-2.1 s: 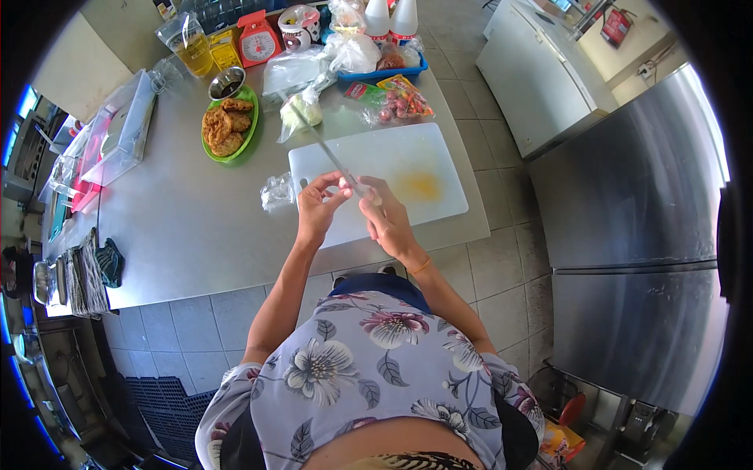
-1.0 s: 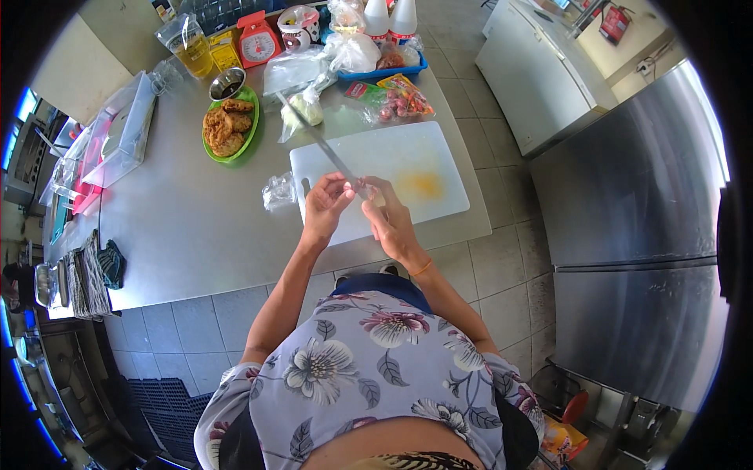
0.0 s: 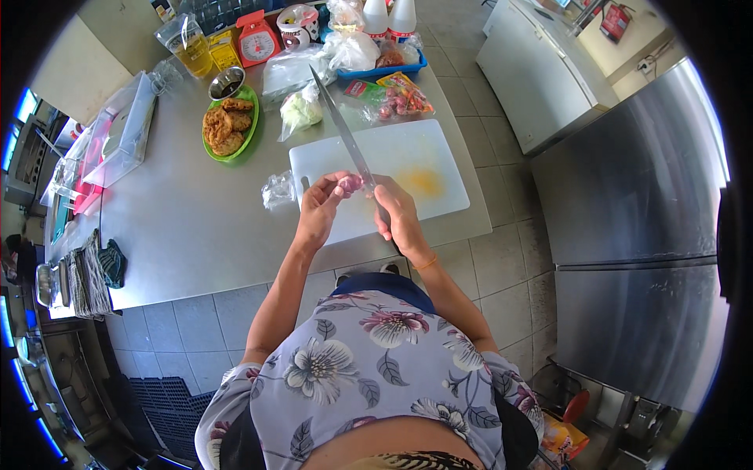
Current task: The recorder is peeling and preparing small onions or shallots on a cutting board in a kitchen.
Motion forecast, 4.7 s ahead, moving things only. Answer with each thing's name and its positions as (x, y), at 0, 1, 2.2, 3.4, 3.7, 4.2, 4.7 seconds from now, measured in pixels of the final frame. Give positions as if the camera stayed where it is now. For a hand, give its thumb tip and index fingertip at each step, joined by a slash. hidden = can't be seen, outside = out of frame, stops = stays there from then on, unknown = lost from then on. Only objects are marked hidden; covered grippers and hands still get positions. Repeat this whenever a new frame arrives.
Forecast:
large kitchen knife with black handle: (356, 155) (361, 159) (366, 152) (358, 164) (338, 164) (367, 155) (339, 162)
left hand: (344, 187)/(349, 176) (347, 185)/(348, 175) (351, 186)/(356, 175) (358, 191)/(353, 169) stops
right hand: (381, 186)/(365, 182) (381, 187)/(374, 184) (387, 188)/(369, 184) (383, 193)/(376, 181) (370, 204)/(371, 184) (389, 185)/(374, 178) (374, 201)/(375, 182)

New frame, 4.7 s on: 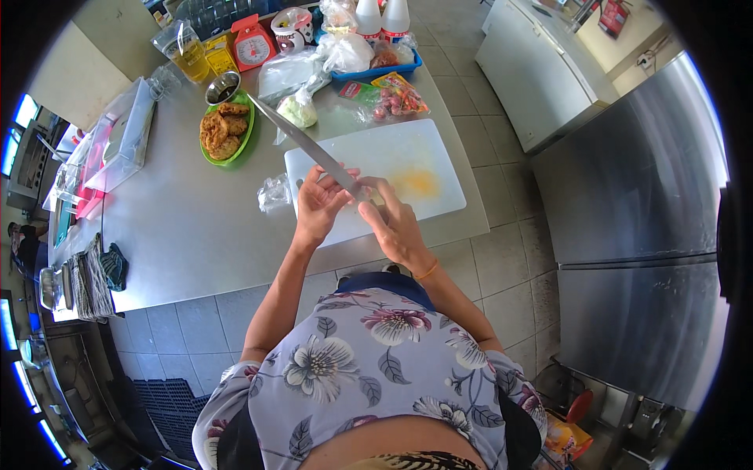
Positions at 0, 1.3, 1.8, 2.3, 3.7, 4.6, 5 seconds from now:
large kitchen knife with black handle: (329, 164) (326, 170) (342, 159) (344, 160) (346, 155) (331, 168) (369, 150)
left hand: (351, 191)/(340, 167) (349, 191)/(342, 170) (350, 190)/(343, 173) (352, 190)/(344, 167) (353, 189)/(341, 160) (357, 193)/(357, 171) (354, 185)/(351, 171)
right hand: (364, 203)/(366, 184) (359, 207)/(360, 186) (365, 197)/(361, 183) (373, 196)/(373, 180) (373, 191)/(368, 178) (368, 204)/(366, 179) (389, 183)/(377, 171)

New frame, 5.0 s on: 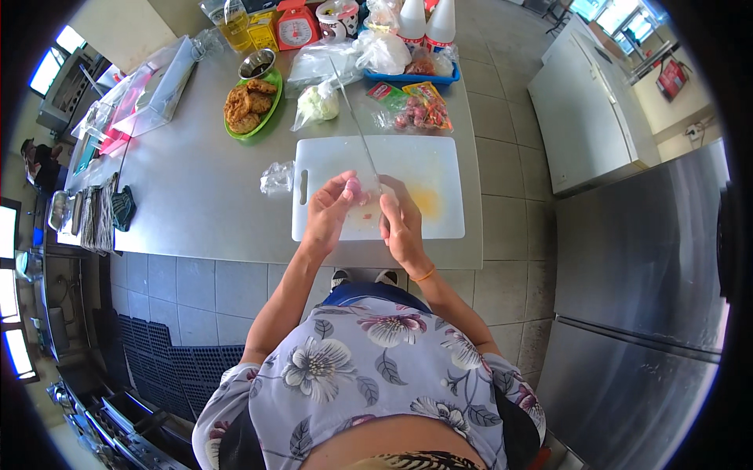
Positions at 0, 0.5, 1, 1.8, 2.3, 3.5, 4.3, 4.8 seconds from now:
large kitchen knife with black handle: (371, 159) (350, 168) (369, 175) (352, 186) (376, 180) (408, 183) (402, 180) (402, 180)
small purple shallot: (352, 187) (356, 195) (343, 196) (337, 180) stops
left hand: (351, 190)/(354, 174) (353, 192)/(355, 179) (341, 203)/(337, 183) (337, 189)/(336, 173) (328, 192)/(326, 177) (394, 100)/(392, 99) (400, 100)/(393, 100) (407, 114)/(402, 114)
right hand: (382, 197)/(375, 181) (373, 211)/(372, 190) (384, 202)/(375, 201) (372, 207)/(372, 206) (381, 208)/(401, 202) (432, 225)/(444, 205) (409, 118)/(411, 114) (417, 128)/(414, 128)

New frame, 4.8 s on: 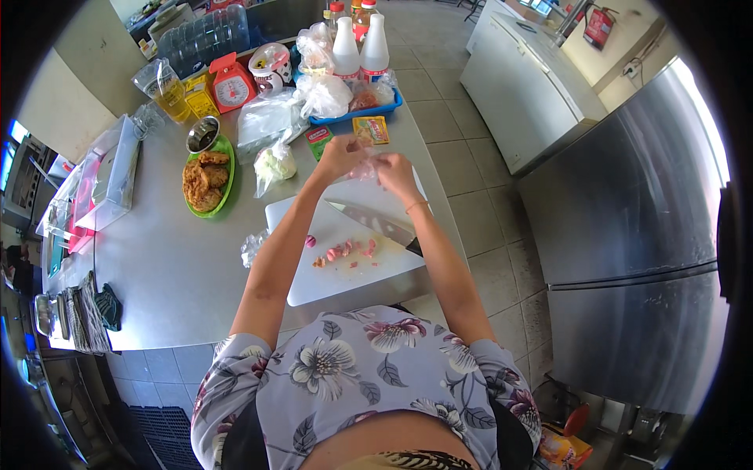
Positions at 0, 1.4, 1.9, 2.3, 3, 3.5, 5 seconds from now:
handful of unpeeled shallots: hidden hidden hidden hidden (373, 158) (378, 167) (383, 188)
left hand: (364, 154)/(359, 155) (357, 170)/(358, 150) (361, 168)/(361, 149) (364, 166)/(358, 151) (368, 171)/(361, 142) (359, 163)/(357, 142) (351, 162)/(351, 142)
right hand: (376, 165)/(373, 165) (369, 172)/(374, 155) (372, 173)/(375, 162) (373, 179)/(379, 168) (370, 171)/(363, 155) (378, 179)/(370, 167) (395, 200)/(390, 190)

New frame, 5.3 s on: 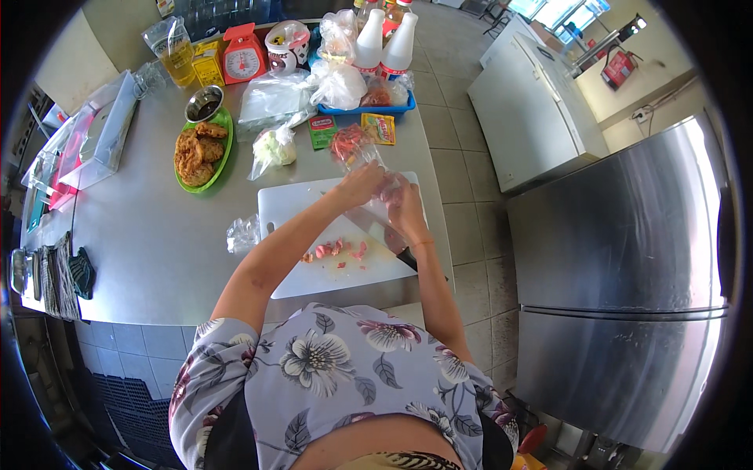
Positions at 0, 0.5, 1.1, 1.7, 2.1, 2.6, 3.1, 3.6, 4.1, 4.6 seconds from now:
handful of unpeeled shallots: (389, 192) (385, 190) (379, 199) (385, 202) stops
left hand: (372, 192)/(379, 177) (374, 187)/(375, 176) (366, 176)/(369, 172) (362, 163)/(364, 159) (367, 168)/(370, 152) (373, 172)/(369, 160) (376, 168)/(377, 158) (358, 159)/(361, 146) (348, 160)/(358, 151) (348, 161)/(359, 147)
right hand: (393, 200)/(395, 178) (374, 200)/(387, 175) (370, 196)/(385, 180) (381, 200)/(394, 187) (396, 193)/(406, 182) (407, 196)/(408, 187) (384, 176)/(384, 171) (376, 164)/(376, 151) (376, 153)/(374, 137) (372, 143)/(371, 133)

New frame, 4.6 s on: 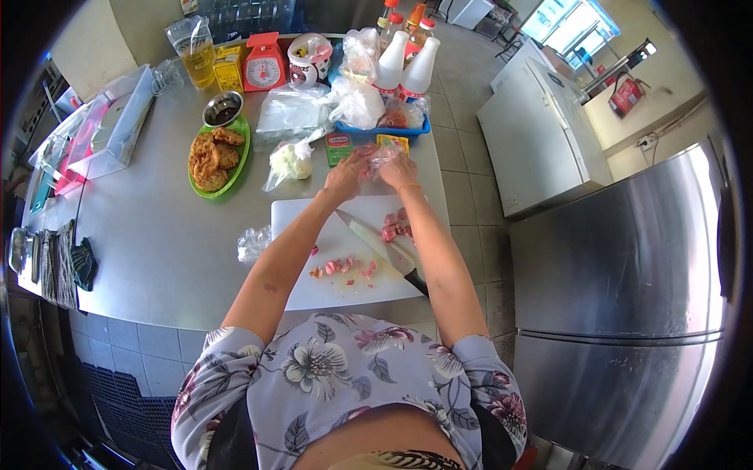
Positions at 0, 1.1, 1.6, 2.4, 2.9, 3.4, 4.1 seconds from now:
small pink shallot: hidden hidden hidden (427, 134) (417, 183) (380, 222) (362, 231)
left hand: (356, 180)/(368, 166) (359, 182)/(365, 170) (358, 178)/(360, 161) (358, 145)/(358, 149) (349, 143)/(342, 135) (378, 225)/(375, 215) (363, 233)/(367, 227)
right hand: (380, 162)/(380, 152) (371, 173)/(376, 162) (388, 158)/(388, 156) (414, 129)/(412, 133) (406, 184)/(408, 185) (380, 228)/(384, 224) (406, 207)/(416, 203)

